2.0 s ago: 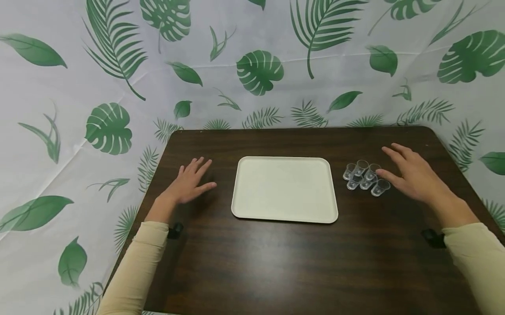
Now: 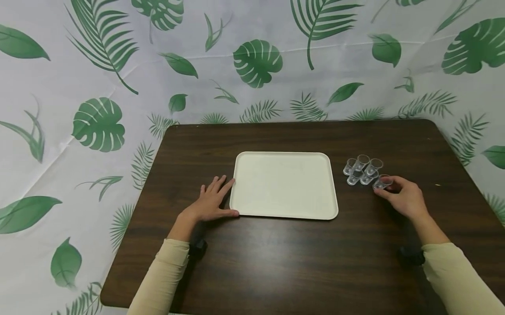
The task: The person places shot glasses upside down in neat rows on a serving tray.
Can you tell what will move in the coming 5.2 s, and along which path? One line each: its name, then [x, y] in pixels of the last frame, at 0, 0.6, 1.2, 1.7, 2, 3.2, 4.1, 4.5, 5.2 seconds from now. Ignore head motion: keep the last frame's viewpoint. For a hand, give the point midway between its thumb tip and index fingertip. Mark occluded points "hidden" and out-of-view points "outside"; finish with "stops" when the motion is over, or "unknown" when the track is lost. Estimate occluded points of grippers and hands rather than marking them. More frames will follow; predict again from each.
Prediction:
clear shot glass: [383, 183] [389, 178] [370, 158] [316, 160] [280, 167] [244, 172] stops
right hand: [380, 184] [389, 181] [373, 159] [319, 158] [284, 164] [243, 168] [247, 169] [256, 171] [335, 169]

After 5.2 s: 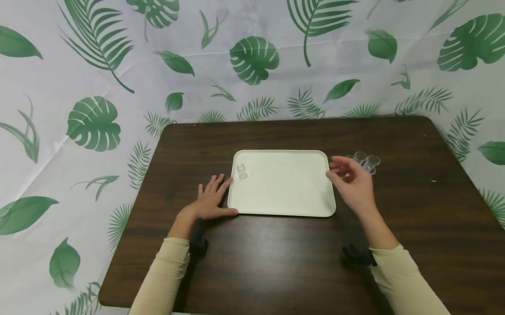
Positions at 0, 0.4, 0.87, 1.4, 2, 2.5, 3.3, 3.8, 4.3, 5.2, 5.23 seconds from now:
clear shot glass: [365, 174] [365, 174] [365, 174] [365, 174] [366, 174] [368, 175] [377, 174] [384, 169] [381, 161] [327, 150] [325, 149]
right hand: [332, 166] [381, 174] [372, 175] [367, 175] [369, 175] [369, 177] [378, 178] [384, 173] [382, 162] [331, 150] [329, 150]

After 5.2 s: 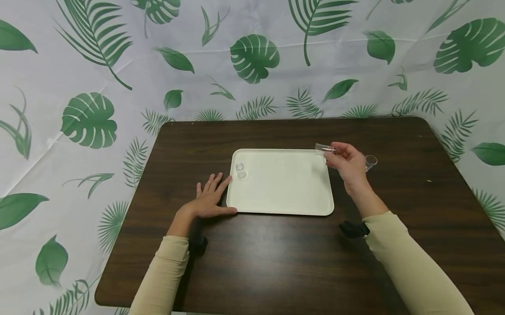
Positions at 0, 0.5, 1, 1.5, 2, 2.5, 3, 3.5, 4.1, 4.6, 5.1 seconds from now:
clear shot glass: [325, 148] [294, 156] [262, 161] [255, 165] [253, 170] stops
right hand: [328, 149] [298, 154] [266, 157] [256, 162] [253, 166] [252, 167] [253, 167] [255, 165] [283, 161] [338, 152] [385, 158]

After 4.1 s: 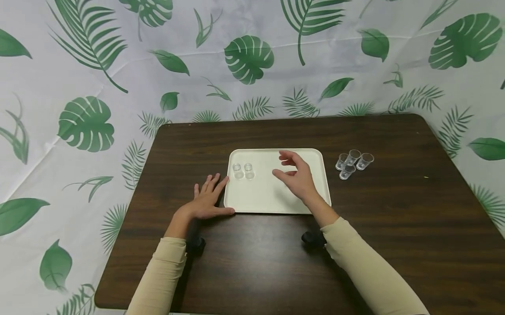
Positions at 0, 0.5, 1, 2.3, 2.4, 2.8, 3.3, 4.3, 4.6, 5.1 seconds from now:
clear shot glass: [365, 161] [365, 161] [365, 161] [365, 161] [365, 161] [367, 162] [372, 161] [374, 146] [346, 146] [305, 155]
right hand: [279, 161] [334, 151] [382, 156] [366, 162] [365, 162] [367, 163] [370, 163] [372, 149] [348, 148] [307, 156]

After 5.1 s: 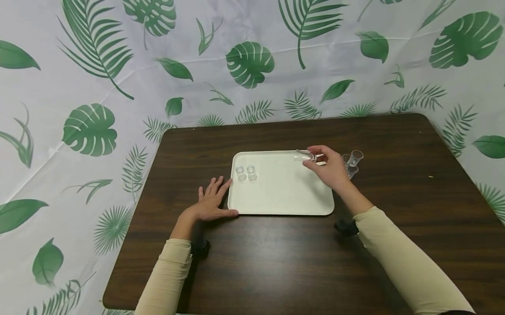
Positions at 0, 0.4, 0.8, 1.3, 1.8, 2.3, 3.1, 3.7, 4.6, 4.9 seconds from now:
clear shot glass: [305, 156] [285, 166] [274, 169] [266, 171] stops
right hand: [308, 156] [287, 164] [275, 166] [266, 168] [263, 170] [264, 170] [278, 160] [346, 137] [366, 157] [362, 159]

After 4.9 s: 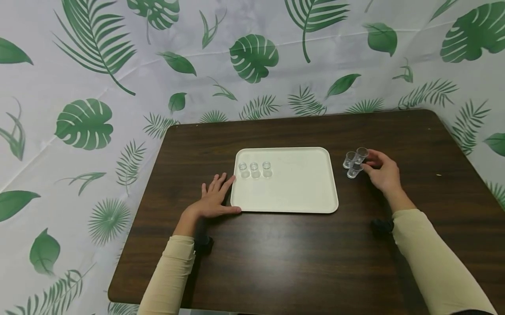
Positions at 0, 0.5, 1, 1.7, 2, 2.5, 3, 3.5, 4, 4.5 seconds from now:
clear shot glass: [361, 156] [360, 156] [361, 156] [365, 155] [372, 152] [380, 149] [376, 132] [345, 131] [309, 145] [289, 158]
right hand: [368, 157] [364, 158] [363, 158] [369, 158] [372, 157] [381, 152] [377, 137] [350, 133] [315, 144] [293, 155]

